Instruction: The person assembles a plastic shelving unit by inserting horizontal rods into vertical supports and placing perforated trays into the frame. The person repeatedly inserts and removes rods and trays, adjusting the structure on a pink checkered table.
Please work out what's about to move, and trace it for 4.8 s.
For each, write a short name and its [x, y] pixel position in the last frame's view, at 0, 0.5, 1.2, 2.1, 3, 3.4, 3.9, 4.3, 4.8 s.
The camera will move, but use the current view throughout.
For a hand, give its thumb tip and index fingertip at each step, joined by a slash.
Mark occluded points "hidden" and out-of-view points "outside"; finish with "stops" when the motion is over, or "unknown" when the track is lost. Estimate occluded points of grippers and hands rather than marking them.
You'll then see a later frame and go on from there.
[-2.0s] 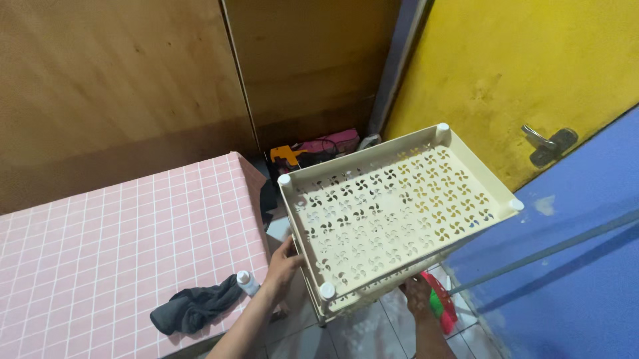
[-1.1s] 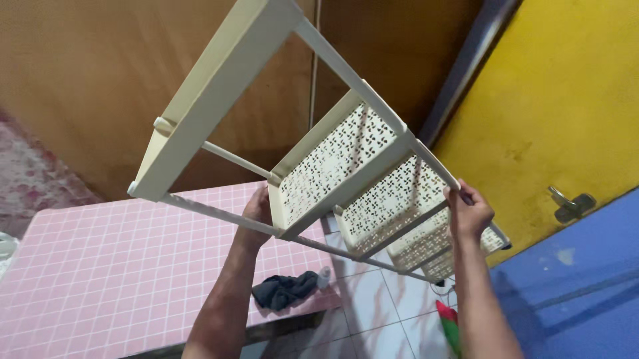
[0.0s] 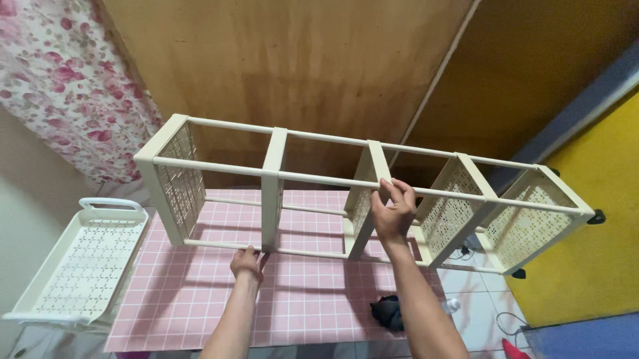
cream plastic shelving rack: [365, 201] [335, 199] [329, 207] [329, 214] [334, 208] [328, 210] [293, 216] [294, 220] [283, 218]
cream perforated tray: [173, 182] [143, 198] [144, 207] [143, 213] [155, 207] [143, 211] [116, 217] [126, 221] [116, 214]
cream plastic rod: [224, 245] [200, 252] [200, 257] [198, 262] [211, 252] [199, 256] [154, 267] [145, 269] [135, 271]
cream plastic rod: [208, 167] [172, 191] [172, 207] [173, 224] [180, 212] [173, 214] [146, 226] [158, 233] [149, 229]
left hand: [251, 246]/[252, 244] [239, 252]/[241, 246] [238, 252]/[237, 245] [240, 265]/[227, 268] [318, 225]/[319, 210] [278, 228]/[275, 212] [204, 236]/[197, 214] [215, 242]/[207, 235] [168, 223]/[167, 213]
right hand: [377, 192]/[384, 179] [337, 201]/[343, 189] [331, 215]/[337, 202] [329, 236]/[335, 220] [362, 226]/[365, 211] [347, 226]/[355, 207] [233, 226]/[241, 205] [221, 217]/[231, 200] [206, 215]/[210, 197]

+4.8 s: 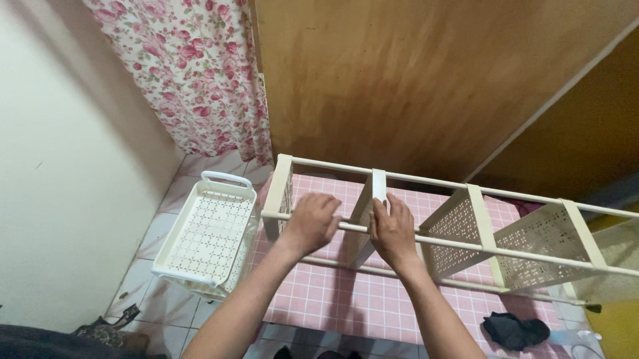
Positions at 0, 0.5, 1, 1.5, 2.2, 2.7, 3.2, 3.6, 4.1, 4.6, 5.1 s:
cream plastic shelving rack: [459, 231] [446, 234] [443, 231] [445, 227] [442, 201] [443, 204] [447, 213] [454, 219] [457, 233] [464, 211] [455, 198]
cream perforated tray: [279, 199] [277, 202] [280, 200] [280, 203] [279, 197] [278, 200] [278, 202] [279, 200] [274, 205] [280, 189] [282, 181]
cream plastic rod: [318, 261] [299, 259] [299, 255] [310, 256] [311, 236] [311, 237] [311, 241] [314, 249] [318, 258] [322, 252] [322, 237]
cream plastic rod: [324, 222] [321, 223] [323, 221] [326, 223] [320, 219] [322, 221] [323, 220] [327, 223] [320, 227] [330, 170] [333, 130]
left hand: [337, 217]/[335, 207] [278, 188]/[268, 178] [280, 187]/[280, 192] [279, 163]/[273, 163] [290, 150]/[287, 157] [289, 152]/[286, 158] [249, 196]/[260, 195] [275, 249]/[274, 232] [281, 249]/[276, 239] [282, 232]/[277, 226] [283, 206]/[276, 199]
right hand: [369, 213]/[374, 196] [276, 224]/[284, 219] [276, 219]/[285, 216] [304, 174]/[304, 165] [294, 160]/[295, 157] [292, 163]/[295, 155] [358, 198]/[360, 189] [423, 272]/[426, 273] [443, 268]/[461, 261] [459, 237]/[471, 232] [454, 204]/[462, 198]

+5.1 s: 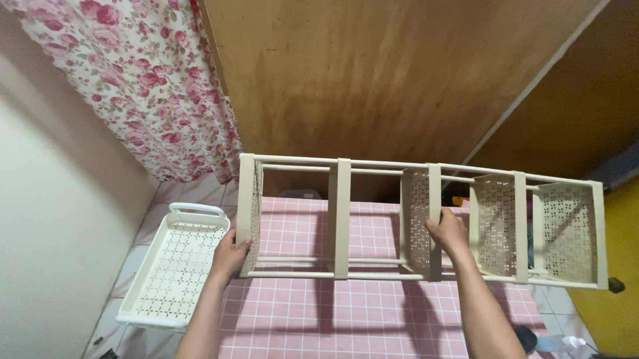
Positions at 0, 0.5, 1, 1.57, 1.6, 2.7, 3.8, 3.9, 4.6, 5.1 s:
cream plastic shelving rack: [423, 221] [417, 227] [418, 232] [410, 228] [408, 229] [386, 242] [400, 246] [402, 241] [393, 227] [394, 231]
cream perforated tray: [249, 214] [252, 221] [253, 226] [250, 224] [251, 223] [247, 232] [254, 236] [255, 234] stops
cream plastic rod: [296, 159] [297, 171] [299, 177] [294, 172] [293, 171] [282, 180] [293, 182] [295, 180] [288, 172] [289, 174]
left hand: [250, 241]/[244, 234] [249, 238]/[242, 234] [250, 235]/[243, 230] [244, 240]/[240, 240] [243, 241]/[240, 242] [245, 249]/[244, 258] [253, 290]/[247, 275] [254, 289]/[248, 273] [247, 286]/[248, 281] [244, 282]/[243, 279]
right hand: [427, 222]/[436, 214] [417, 225]/[425, 219] [415, 227]/[423, 223] [398, 221]/[419, 205] [390, 224]/[409, 207] [246, 278]/[252, 276] [250, 301]/[254, 282] [251, 295]/[255, 284] [238, 286]/[247, 280] [247, 291]/[257, 286]

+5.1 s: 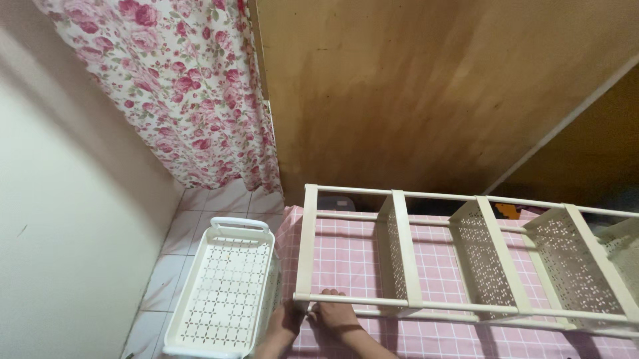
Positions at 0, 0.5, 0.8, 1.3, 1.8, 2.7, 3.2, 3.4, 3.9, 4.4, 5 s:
cream plastic shelving rack: [486, 257] [488, 259] [484, 259] [475, 230] [475, 232] [479, 232] [480, 235] [476, 237] [481, 255] [483, 258] [518, 275]
cream perforated tray: [306, 249] [309, 248] [306, 251] [307, 252] [309, 256] [308, 255] [308, 254] [306, 249] [302, 248] [296, 248] [288, 237]
left hand: [303, 307]/[300, 303] [287, 248]/[284, 245] [308, 200]/[298, 192] [315, 184]/[311, 188] [298, 188]/[303, 189] [305, 209]/[305, 206] [301, 212]/[300, 206] [293, 212]/[296, 214] [307, 274]/[301, 276] [291, 272]/[289, 276] [288, 290]/[284, 293]
right hand: [311, 319]/[320, 312] [336, 288]/[337, 287] [334, 208]/[336, 199] [319, 192]/[321, 189] [327, 212]/[329, 209] [320, 215]/[315, 207] [320, 215]/[318, 205] [325, 225]/[322, 213] [325, 279]/[323, 263] [339, 300]/[336, 298] [339, 282]/[340, 265]

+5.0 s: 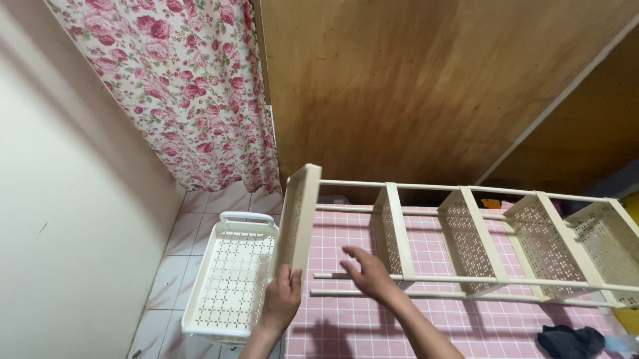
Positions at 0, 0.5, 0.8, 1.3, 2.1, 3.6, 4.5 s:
cream plastic shelving rack: [471, 241] [471, 241] [471, 241] [471, 241] [471, 241] [519, 249] [509, 250]
cream perforated tray: [297, 224] [334, 267] [347, 315] [339, 335] [338, 332] [335, 337] [335, 337]
cream plastic rod: [357, 276] [357, 276] [357, 276] [357, 276] [357, 276] [356, 278] [347, 324]
left hand: [299, 270]/[294, 275] [311, 356]/[305, 352] outside outside outside/[283, 348] [397, 286]/[389, 279] [381, 326]/[382, 319]
right hand: [344, 263]/[344, 249] [412, 265]/[404, 253] [433, 348]/[430, 327] outside/[399, 347] [391, 356]/[392, 338] [409, 284]/[409, 269] [395, 330]/[393, 320]

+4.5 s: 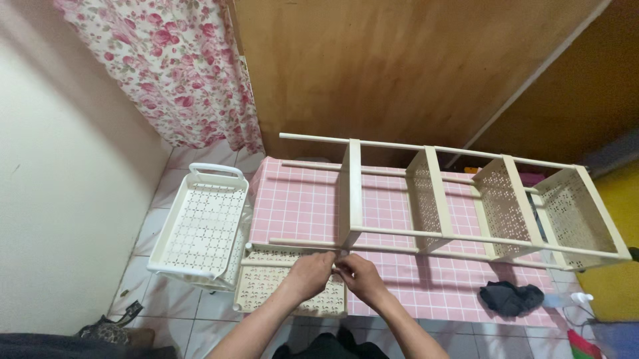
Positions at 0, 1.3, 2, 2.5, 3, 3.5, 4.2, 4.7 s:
cream plastic rod: [290, 263] [292, 266] [292, 288] stops
cream plastic rod: [315, 139] [315, 139] [315, 139] [312, 137] [311, 142] [311, 142] [305, 143] [286, 171]
left hand: [324, 268]/[326, 261] [261, 264]/[263, 258] [312, 194]/[310, 185] [346, 150]/[343, 134] [346, 146]/[344, 143] [349, 144]/[343, 144] [343, 147]/[334, 143] [323, 174]/[320, 170]
right hand: [336, 271]/[337, 262] [330, 272]/[329, 266] [356, 187]/[359, 175] [353, 149]/[357, 136] [353, 149]/[355, 135] [353, 149]/[356, 134] [352, 148]/[355, 135] [337, 172]/[334, 166]

